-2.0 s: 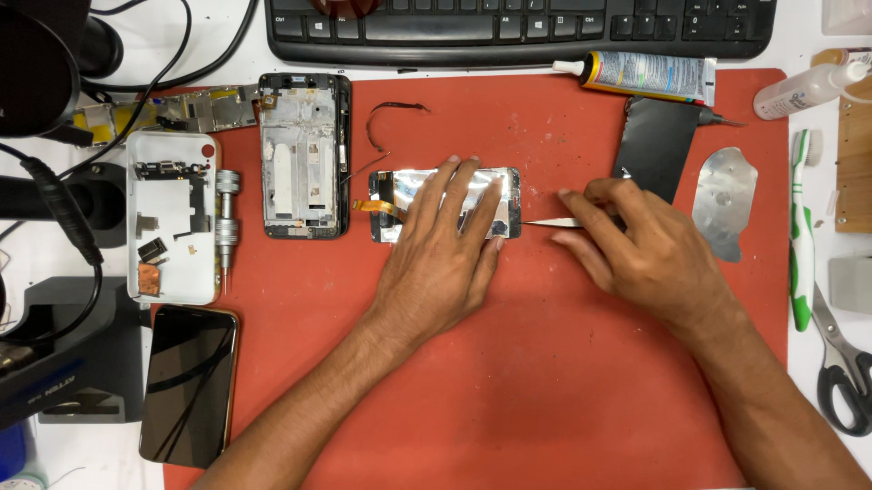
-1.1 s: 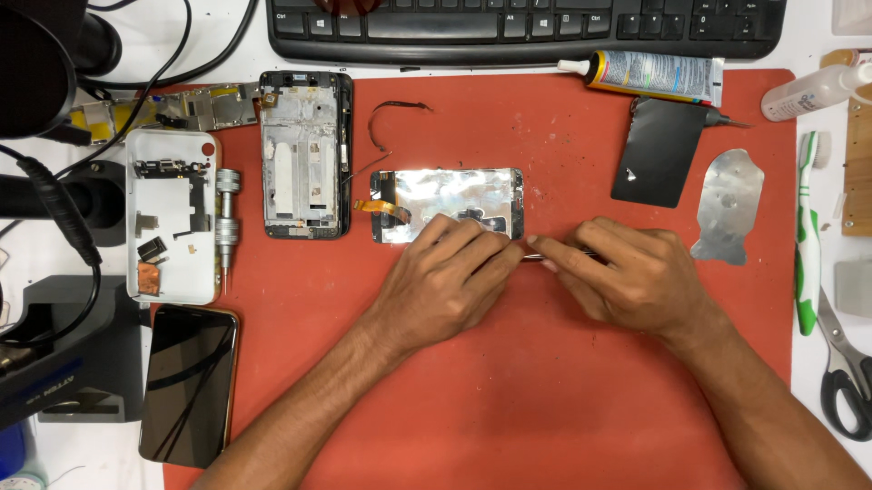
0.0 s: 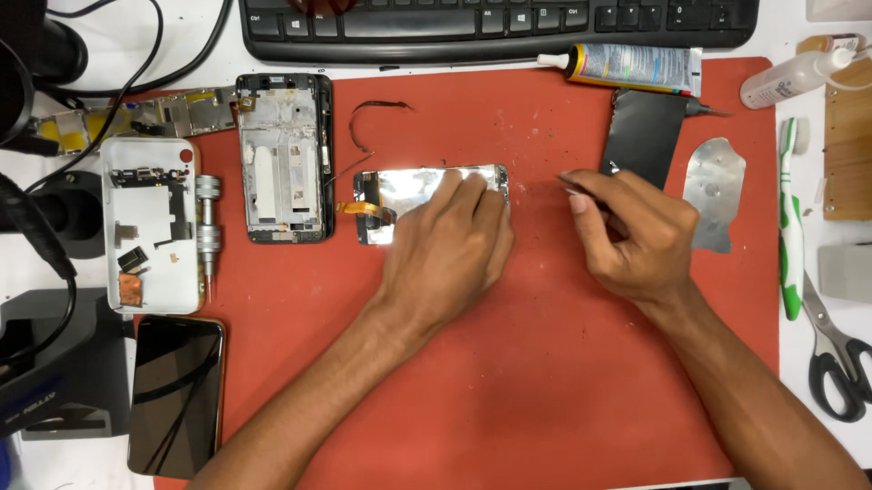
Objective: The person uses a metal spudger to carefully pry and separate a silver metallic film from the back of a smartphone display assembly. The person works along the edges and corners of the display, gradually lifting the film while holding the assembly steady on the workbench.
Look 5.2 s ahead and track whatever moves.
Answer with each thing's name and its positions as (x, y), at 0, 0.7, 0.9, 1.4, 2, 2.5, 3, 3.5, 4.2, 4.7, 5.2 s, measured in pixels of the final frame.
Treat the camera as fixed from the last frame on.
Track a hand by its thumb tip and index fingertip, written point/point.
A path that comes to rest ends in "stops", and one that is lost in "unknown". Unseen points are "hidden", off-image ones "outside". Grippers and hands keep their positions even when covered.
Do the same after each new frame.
pointed metal prying tool (tweezers): (597, 203) (595, 194) (563, 215) (554, 217) (549, 219) (549, 214) (546, 217) (540, 211) (529, 230) stops
left hand: (500, 213)/(491, 217) (486, 225)/(477, 178) (488, 239)/(476, 181) (482, 234)/(478, 178) (481, 236)/(478, 181) (480, 237)/(479, 182) (483, 234)/(479, 179) (472, 243)/(480, 193) (478, 261)/(489, 213) stops
right hand: (569, 198)/(562, 184) (575, 186)/(572, 170) (552, 206)/(535, 212) (568, 202)/(533, 221) (554, 202)/(532, 225) (554, 198)/(523, 216) (571, 197)/(540, 224) (554, 186)/(519, 210) (536, 220)/(503, 240) (530, 224)/(514, 241) (532, 230)/(515, 246)

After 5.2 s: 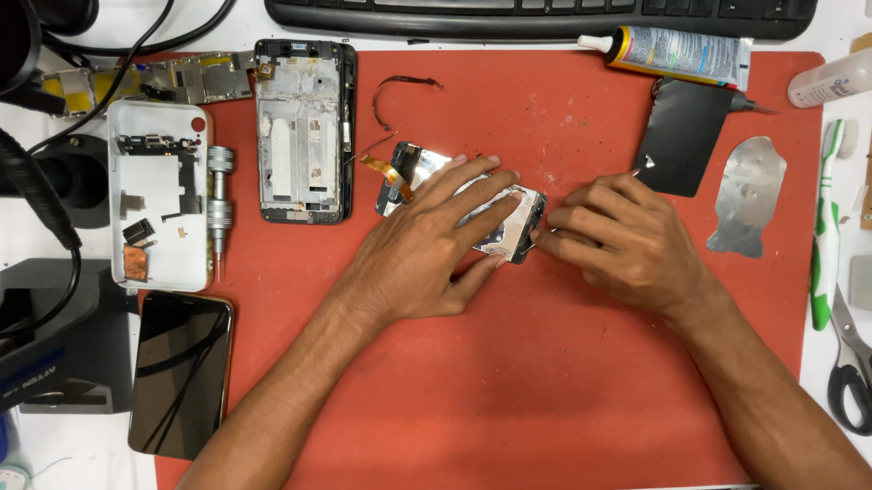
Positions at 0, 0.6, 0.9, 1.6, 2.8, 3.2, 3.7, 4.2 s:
pointed metal prying tool (tweezers): (559, 227) (556, 227) (556, 230) (567, 236) (570, 241) stops
right hand: (560, 222)/(540, 238) (575, 212)/(539, 234) (568, 221)/(539, 236) (589, 235)/(545, 250) (573, 249)/(556, 235) (568, 243)/(561, 224) (565, 241)/(565, 224) (571, 236)/(601, 257)

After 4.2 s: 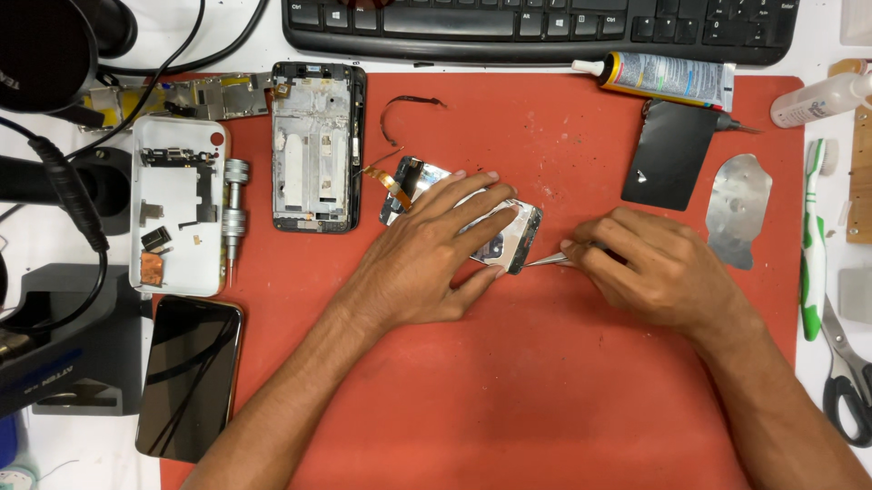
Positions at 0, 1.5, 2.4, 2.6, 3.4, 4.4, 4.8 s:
phone display assembly with silver film: (461, 215) (446, 214) stops
pointed metal prying tool (tweezers): (570, 255) (569, 241) stops
left hand: (495, 266)/(515, 214) (514, 246)/(490, 203) (509, 246)/(497, 202) (507, 250)/(500, 207) (508, 246)/(501, 211) (507, 235)/(493, 205) (507, 234)/(493, 204)
right hand: (567, 246)/(596, 266) (582, 226)/(599, 249) (572, 234)/(569, 221) (592, 220)/(581, 233) (560, 245)/(574, 223) (542, 236)/(567, 235) (546, 239)/(559, 214)

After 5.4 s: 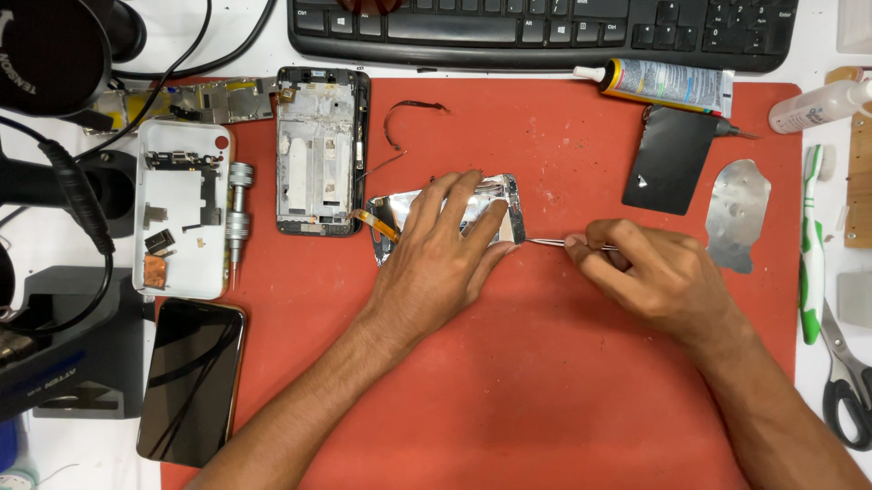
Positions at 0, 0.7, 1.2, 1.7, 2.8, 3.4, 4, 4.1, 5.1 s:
pointed metal prying tool (tweezers): (578, 245) (578, 242) (574, 246) (579, 244) (576, 245) (572, 244) (576, 243) (574, 240) (557, 257)
left hand: (511, 237)/(497, 207) (511, 236)/(496, 206) (454, 245)/(499, 202) (437, 244)/(508, 193) (442, 243)/(498, 201) (462, 237)/(499, 201) (467, 238)/(499, 200) (466, 238)/(499, 200) (514, 264)/(518, 254)
right hand: (581, 234)/(601, 260) (557, 239)/(564, 221) (576, 230)/(585, 244) (573, 230)/(591, 254) (582, 230)/(592, 254) (561, 241)/(569, 231) (582, 228)/(578, 243) (560, 240)/(565, 215) (554, 254)/(550, 246)

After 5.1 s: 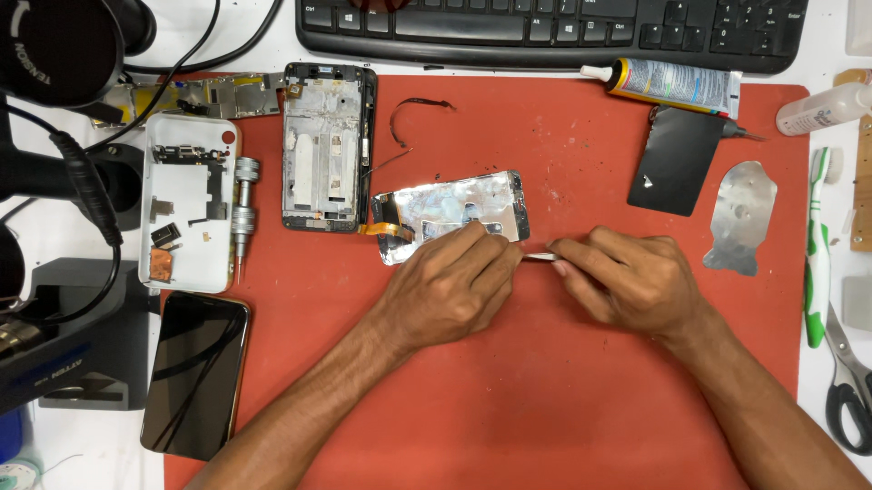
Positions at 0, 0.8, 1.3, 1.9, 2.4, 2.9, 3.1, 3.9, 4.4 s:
pointed metal prying tool (tweezers): (561, 257) (577, 259) (643, 235) (606, 217) (581, 234) (575, 235) stops
left hand: (518, 263)/(523, 253) (526, 264)/(531, 262) (532, 261)/(540, 252) (507, 253)/(520, 244) (430, 246)/(388, 227) (446, 255)/(443, 210) (447, 249)/(448, 212) (437, 257)/(497, 220) (428, 257)/(497, 226)
right hand: (559, 253)/(555, 246) (577, 255)/(584, 257) (626, 225)/(621, 235) (609, 203)/(608, 191) (558, 234)/(561, 240) (554, 232)/(558, 243) (552, 233)/(557, 243) (557, 228)/(553, 238) (566, 222)/(543, 234)

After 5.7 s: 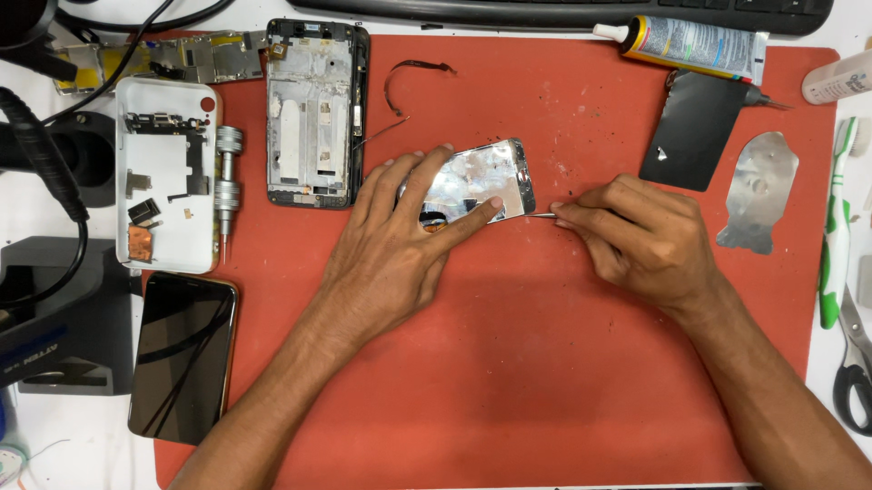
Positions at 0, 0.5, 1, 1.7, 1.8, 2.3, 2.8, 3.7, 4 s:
pointed metal prying tool (tweezers): (570, 214) (560, 224) (519, 278) (565, 209) (564, 209) (560, 207) stops
right hand: (569, 204)/(559, 211) (568, 212)/(554, 221) (531, 270)/(514, 274) (563, 199)/(553, 205) (565, 195)/(553, 204) (566, 184)/(549, 203) (566, 185)/(544, 203) (574, 184)/(554, 201) (563, 189)/(550, 203)

